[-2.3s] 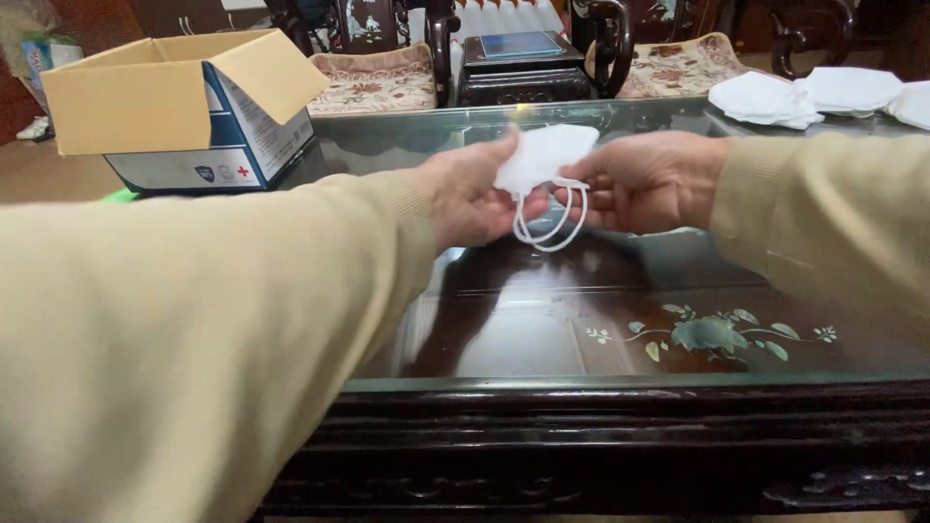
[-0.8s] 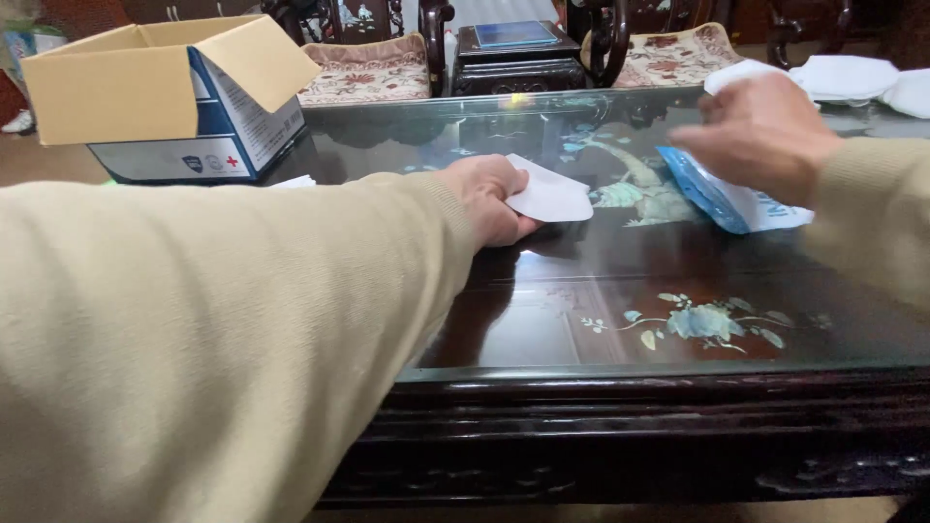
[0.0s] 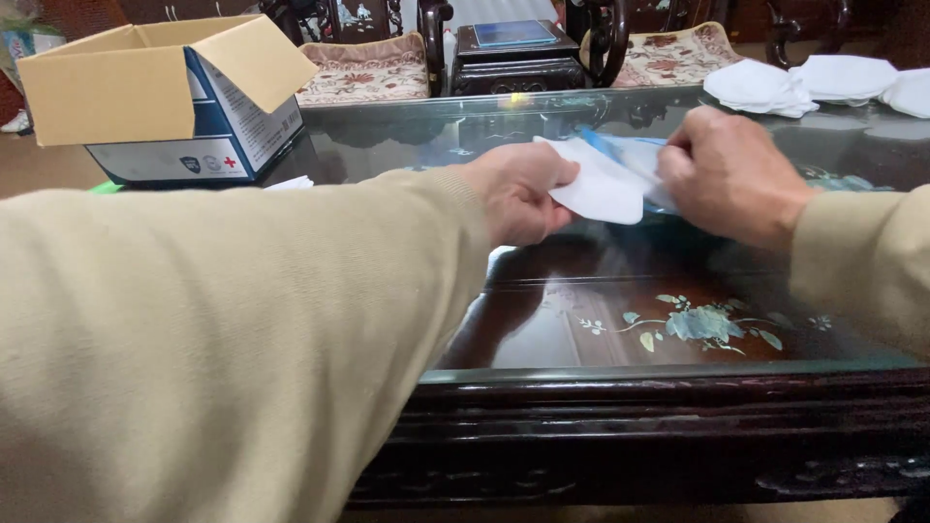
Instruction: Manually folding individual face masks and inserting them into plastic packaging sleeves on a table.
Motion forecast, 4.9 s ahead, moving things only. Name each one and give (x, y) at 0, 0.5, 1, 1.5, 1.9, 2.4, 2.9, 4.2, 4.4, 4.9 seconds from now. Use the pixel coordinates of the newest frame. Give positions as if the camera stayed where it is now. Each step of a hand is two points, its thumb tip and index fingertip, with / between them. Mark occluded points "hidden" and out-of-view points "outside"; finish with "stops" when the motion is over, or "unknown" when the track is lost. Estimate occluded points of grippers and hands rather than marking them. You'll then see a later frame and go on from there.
white folded face mask: (593, 183) (548, 190) hidden hidden hidden hidden hidden hidden hidden hidden
blue and white plastic mask pouch: (639, 163) (637, 186) (623, 195) (619, 200) (617, 200) (622, 197) (665, 188) (758, 177) stops
left hand: (576, 168)/(580, 153) (545, 160)/(531, 173) (599, 145)/(581, 167) (524, 222)/(545, 224) (530, 217)/(550, 215) (549, 219)/(556, 209) (456, 198)/(468, 183) (178, 220)/(182, 221) (241, 224)/(198, 233) (238, 220)/(209, 205)
right hand: (669, 150)/(668, 168) (574, 168)/(575, 182) (608, 145)/(618, 150) (611, 159)/(608, 155) (604, 173)/(604, 154) (601, 176)/(594, 160) (668, 185)/(686, 212) (763, 162)/(769, 206) (764, 164)/(761, 202) (762, 165)/(772, 203)

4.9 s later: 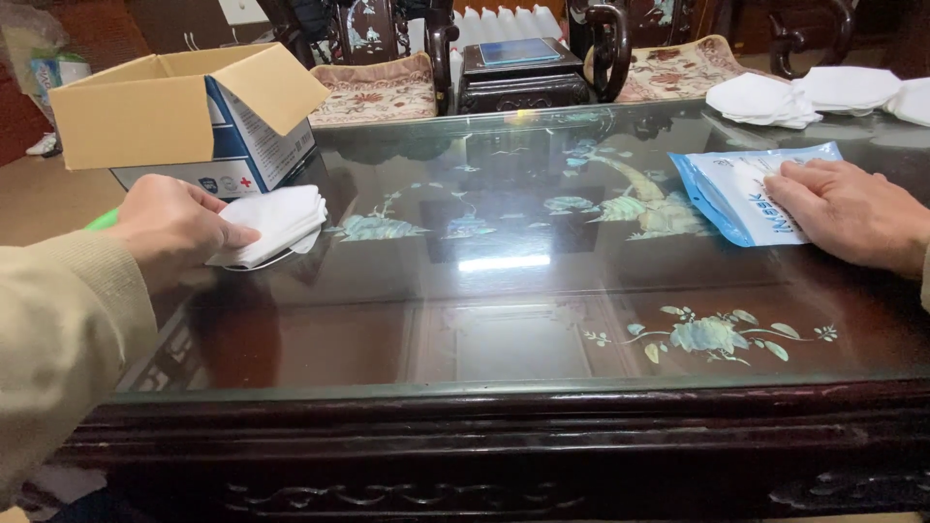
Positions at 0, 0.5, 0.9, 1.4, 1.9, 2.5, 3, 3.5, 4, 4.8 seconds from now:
blue and white plastic mask pouch: (759, 193) (759, 193) (759, 193) (759, 193) (759, 193) (735, 192) (631, 191) (605, 205) (623, 211) (617, 213)
white folded face mask: (270, 216) (474, 73) (550, 174) (549, 151) (547, 205) (551, 205) (574, 200) hidden hidden hidden
left hand: (257, 236)/(230, 223) (422, 93)/(425, 109) (540, 184)/(541, 205) (536, 193)/(540, 203) (529, 175)/(529, 191) (526, 197)/(528, 189) (564, 184)/(555, 190) (571, 148)/(567, 175) (551, 236)/(582, 227) (542, 221)/(543, 233)
right hand: (768, 176)/(780, 214) (669, 42)/(632, 110) (553, 185)/(559, 197) (569, 185)/(559, 193) (570, 188)/(579, 190) (714, 196)/(734, 203) (623, 177)/(624, 188) (602, 162)/(616, 168) (613, 161)/(615, 155) (605, 182)/(603, 161)

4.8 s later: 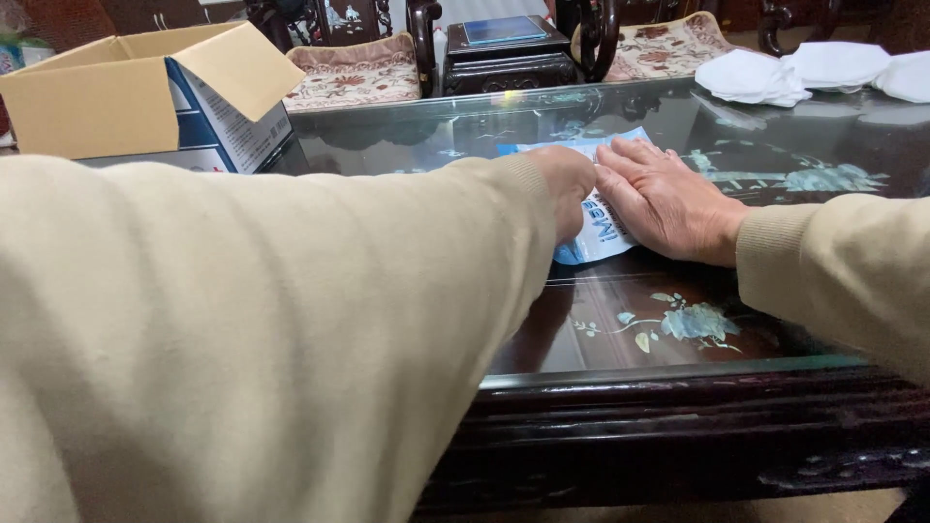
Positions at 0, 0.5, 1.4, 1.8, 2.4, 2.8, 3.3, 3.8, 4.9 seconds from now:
blue and white plastic mask pouch: (602, 199) (594, 196) (734, 176) (734, 176) (734, 176) (734, 176) hidden hidden (710, 173)
white folded face mask: hidden hidden hidden (247, 217) (278, 21) (517, 143) (516, 153) (510, 133) (525, 188)
left hand: (527, 208)/(528, 220) (468, 196)/(486, 210) (372, 169)/(374, 157) (228, 238)/(188, 237) (259, 47)/(253, 44) (478, 171)/(480, 172) (513, 178)/(518, 194) (500, 175)/(514, 188) (494, 184)/(501, 172)
right hand: (590, 166)/(588, 145) (582, 183)/(598, 178) (748, 158)/(751, 161) (745, 161)/(759, 193) (743, 161)/(765, 190) (679, 73)/(677, 94) (528, 172)/(530, 180) (540, 170)/(537, 174) (670, 180)/(708, 156)

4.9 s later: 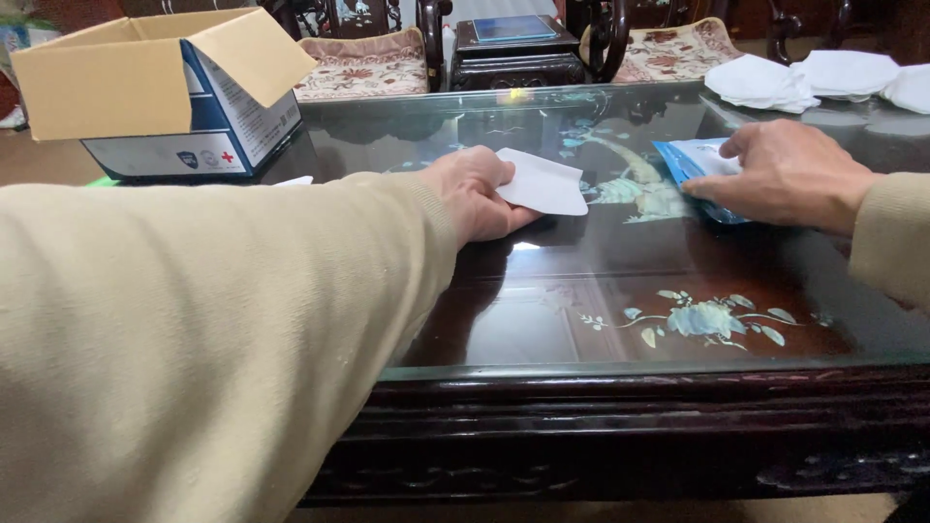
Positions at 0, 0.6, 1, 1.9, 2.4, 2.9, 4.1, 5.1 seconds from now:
blue and white plastic mask pouch: (727, 174) (631, 157) (640, 176) (627, 190) (622, 199) (614, 200) (754, 180) (754, 180)
white folded face mask: (541, 183) (584, 180) (552, 171) hidden hidden hidden hidden hidden
white folded face mask: (269, 191) (269, 191) (269, 191) (269, 191) (269, 191) (269, 191) (269, 191) (252, 186)
left hand: (510, 178)/(516, 167) (564, 159)/(564, 167) (553, 169)/(537, 176) (499, 197)/(537, 196) (516, 129)/(539, 161) (559, 134)/(548, 176) (515, 168)/(514, 189) (237, 202)/(209, 208)
right hand: (686, 181)/(723, 158) (647, 144)/(642, 171) (588, 156)/(591, 177) (619, 149)/(629, 135) (611, 152)/(618, 142) (602, 173)/(602, 153) (767, 160)/(767, 180) (766, 155)/(778, 197)

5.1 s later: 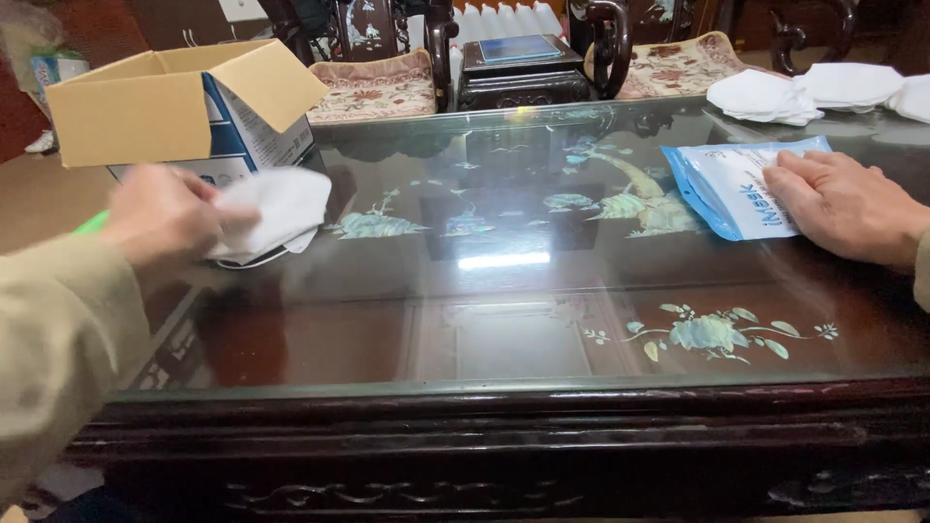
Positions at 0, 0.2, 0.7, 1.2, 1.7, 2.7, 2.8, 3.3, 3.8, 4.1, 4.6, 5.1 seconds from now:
blue and white plastic mask pouch: (751, 187) (751, 187) (751, 187) (751, 187) (751, 187) (737, 187) (737, 183) (628, 194) (592, 211) (614, 211) (610, 212) (606, 209)
white folded face mask: (273, 206) (243, 131) (538, 121) (552, 189) (565, 172) (557, 203) (557, 203) (590, 191) hidden hidden hidden hidden
left hand: (258, 222)/(232, 228) (235, 139)/(187, 137) (506, 110)/(510, 134) (532, 187)/(533, 207) (536, 193)/(537, 200) (533, 197)/(542, 190) (532, 196)/(537, 188) (577, 175)/(566, 180) (581, 140)/(577, 170) (616, 157)/(594, 182) (594, 207)/(583, 192) (530, 222)/(552, 220)
right hand: (769, 168)/(784, 209) (772, 162)/(777, 179) (560, 140)/(548, 143) (567, 192)/(565, 198) (583, 175)/(567, 181) (697, 192)/(729, 178) (719, 187)/(726, 199) (630, 166)/(629, 181) (603, 158)/(616, 161) (615, 156)/(617, 158) (609, 158)/(621, 154) (602, 180)/(606, 164)

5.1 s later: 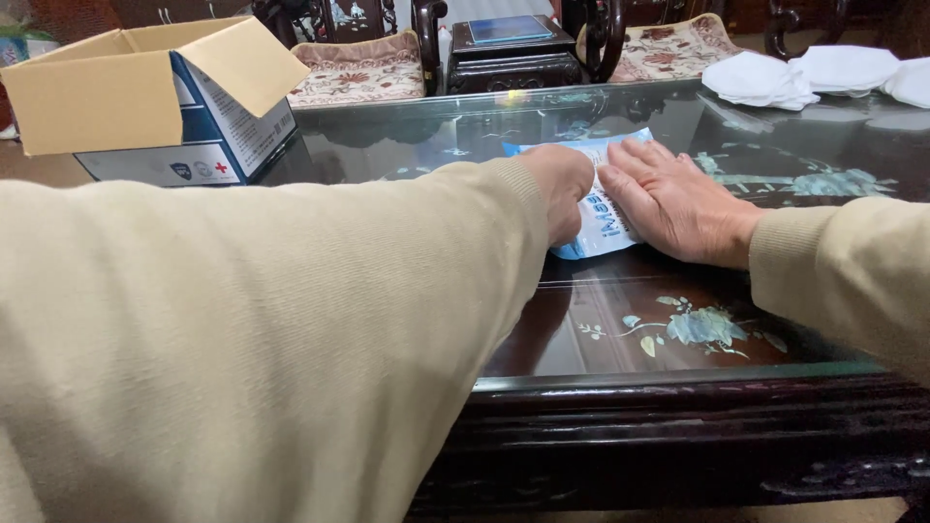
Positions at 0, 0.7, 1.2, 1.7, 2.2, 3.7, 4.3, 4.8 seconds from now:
blue and white plastic mask pouch: (603, 196) (647, 187) (726, 177) (744, 165) stops
white folded face mask: hidden (246, 219) (246, 219) (246, 219) (245, 213) (539, 172) (534, 163) (540, 183)
left hand: (520, 209)/(542, 206) (474, 193)/(484, 190) (480, 190)/(487, 191) (241, 200)/(225, 194) (232, 243)/(196, 235) (525, 180)/(531, 194) (453, 118)/(517, 165) (517, 180)/(527, 174)
right hand: (594, 164)/(599, 148) (655, 170)/(682, 202) (737, 159)/(736, 161) (738, 154)/(739, 181) (736, 155)/(758, 200) (560, 178)/(556, 183) (556, 174)/(556, 178) (630, 149)/(683, 116)

